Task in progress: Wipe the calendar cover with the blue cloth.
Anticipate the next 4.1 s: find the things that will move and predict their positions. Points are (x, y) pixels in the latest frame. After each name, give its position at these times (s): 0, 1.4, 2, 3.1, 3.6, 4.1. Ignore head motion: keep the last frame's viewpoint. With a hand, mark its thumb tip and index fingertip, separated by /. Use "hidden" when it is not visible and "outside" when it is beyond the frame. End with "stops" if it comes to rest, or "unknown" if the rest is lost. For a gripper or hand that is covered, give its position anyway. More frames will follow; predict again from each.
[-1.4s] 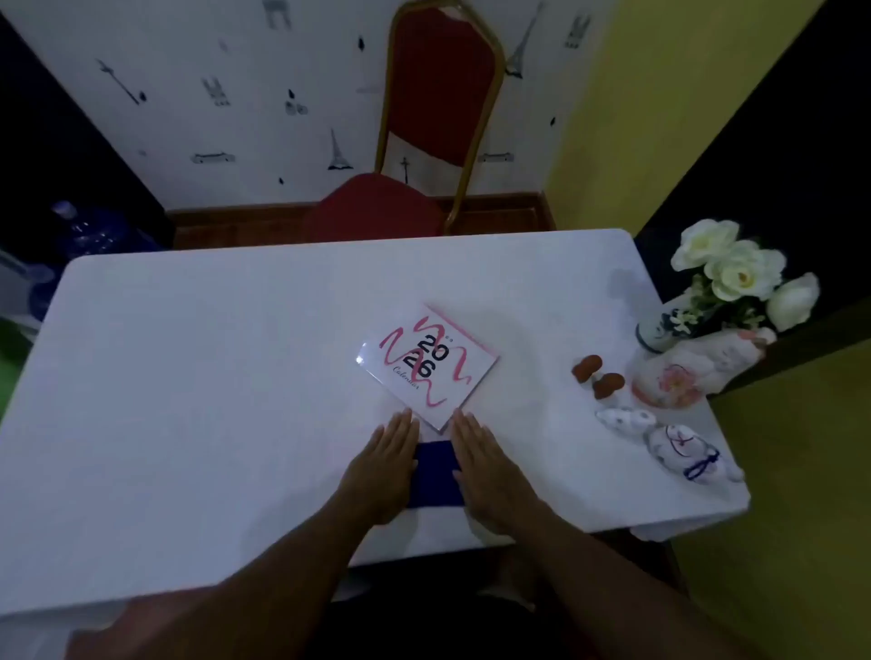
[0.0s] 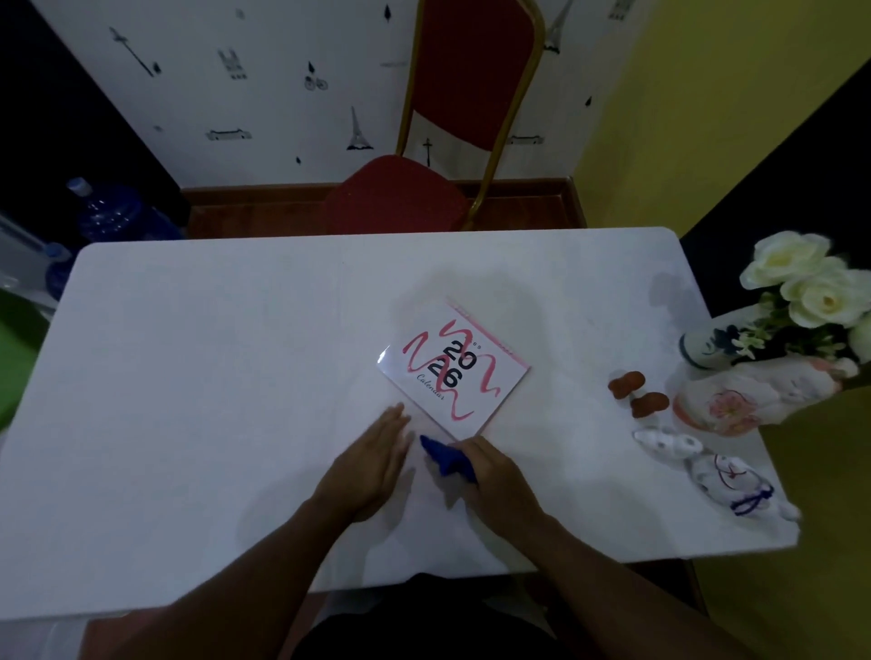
blue cloth: (450, 459) (442, 362) (463, 372) (460, 397) (460, 389) (480, 366)
left hand: (405, 438)/(404, 409) (401, 398)/(383, 358) stops
right hand: (455, 475)/(454, 453) (423, 384)/(409, 353) (442, 394)/(430, 363) (431, 422)/(420, 391) (435, 405)/(421, 379) (454, 383)/(438, 359)

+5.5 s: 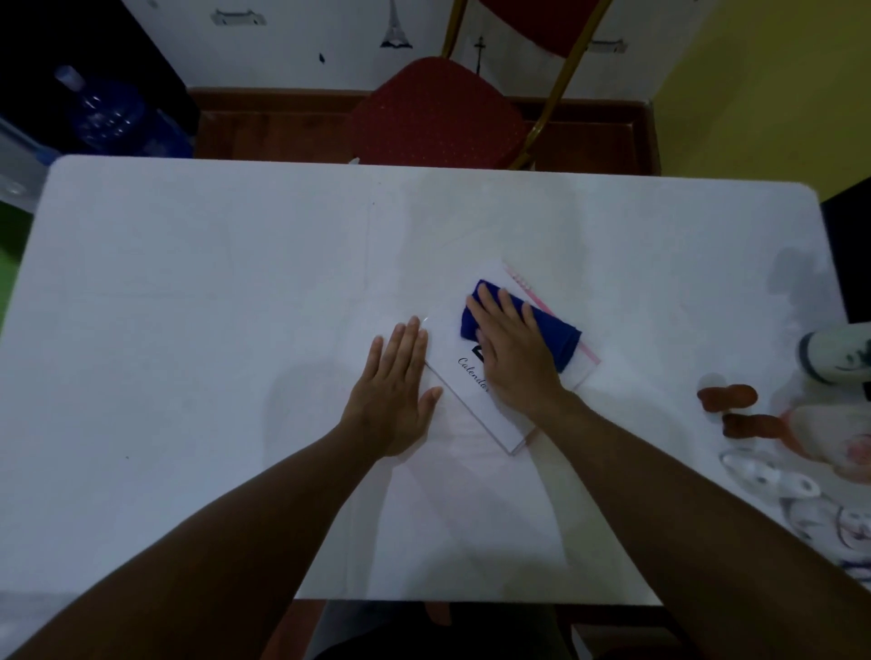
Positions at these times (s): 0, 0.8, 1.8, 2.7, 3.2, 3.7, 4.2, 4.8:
blue cloth: (521, 327) (504, 420) (513, 309) (493, 351) (511, 304) (565, 364) (509, 367) (511, 397)
right hand: (483, 331)/(474, 296) (486, 437)/(459, 403) (484, 321)/(480, 285) (474, 371)/(458, 332) (487, 323)/(477, 285) (545, 378)/(532, 338) (487, 378)/(471, 343) (498, 418)/(473, 382)

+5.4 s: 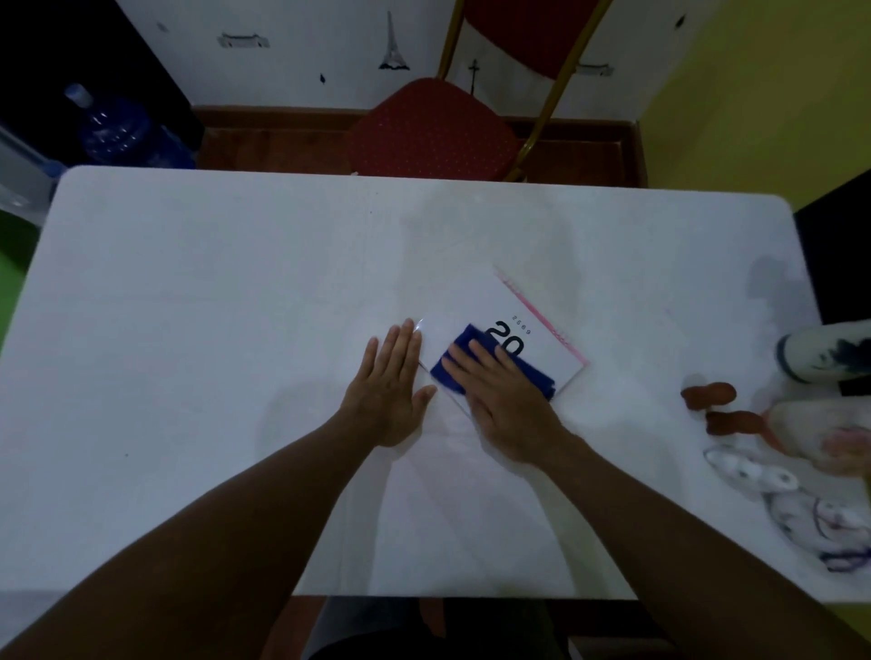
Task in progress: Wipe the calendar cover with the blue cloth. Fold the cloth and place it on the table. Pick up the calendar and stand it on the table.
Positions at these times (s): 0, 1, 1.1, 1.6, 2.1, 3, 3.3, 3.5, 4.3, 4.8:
blue cloth: (491, 367) (511, 461) (517, 455) (495, 508) stops
white 2026 desk calendar: (499, 357) (499, 357) (499, 357) (499, 357) (499, 357) (500, 359) (496, 350) (505, 328) (505, 341) (507, 342)
left hand: (432, 383)/(413, 332) (488, 434)/(482, 425) (481, 447)/(480, 439) (450, 535)/(470, 486) (471, 471)/(483, 438) (448, 359)/(428, 300) (452, 368)/(416, 309) (453, 334)/(423, 288) (427, 368)/(435, 325) (420, 377)/(431, 334)
right hand: (474, 395)/(455, 360) (537, 450)/(539, 445) (547, 452)/(540, 442) (518, 550)/(515, 497) (540, 474)/(541, 438) (534, 403)/(548, 392) (540, 392)/(564, 376) (554, 367)/(591, 349) (553, 396)/(554, 354) (551, 395)/(559, 347)

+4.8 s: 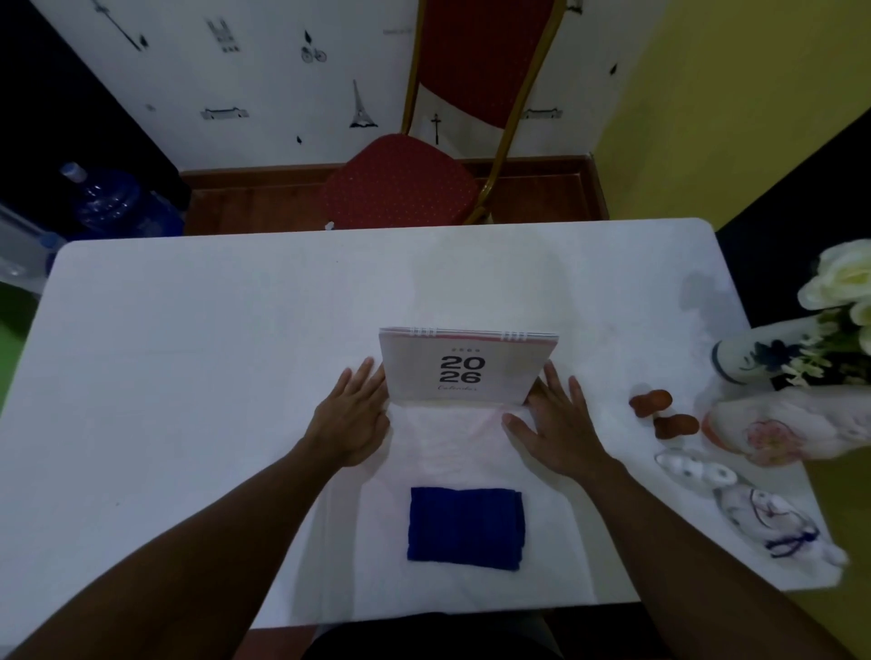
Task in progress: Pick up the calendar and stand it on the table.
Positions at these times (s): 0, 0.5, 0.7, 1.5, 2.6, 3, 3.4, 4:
white 2026 desk calendar: (465, 369) (465, 369) (465, 369) (465, 366) (637, 319) (648, 328) (650, 329) (665, 337)
left hand: (387, 408)/(396, 367) (393, 414)/(399, 369) (392, 418)/(397, 373) (405, 406)/(375, 349) (583, 325)/(587, 264) (601, 333)/(601, 274) (590, 337)/(592, 288) (608, 348)/(609, 294)
right hand: (508, 414)/(513, 370) (514, 411)/(517, 367) (524, 414)/(519, 365) (538, 412)/(551, 361) (704, 400)/(723, 319) (703, 403)/(739, 333) (692, 407)/(723, 356) (700, 422)/(730, 373)

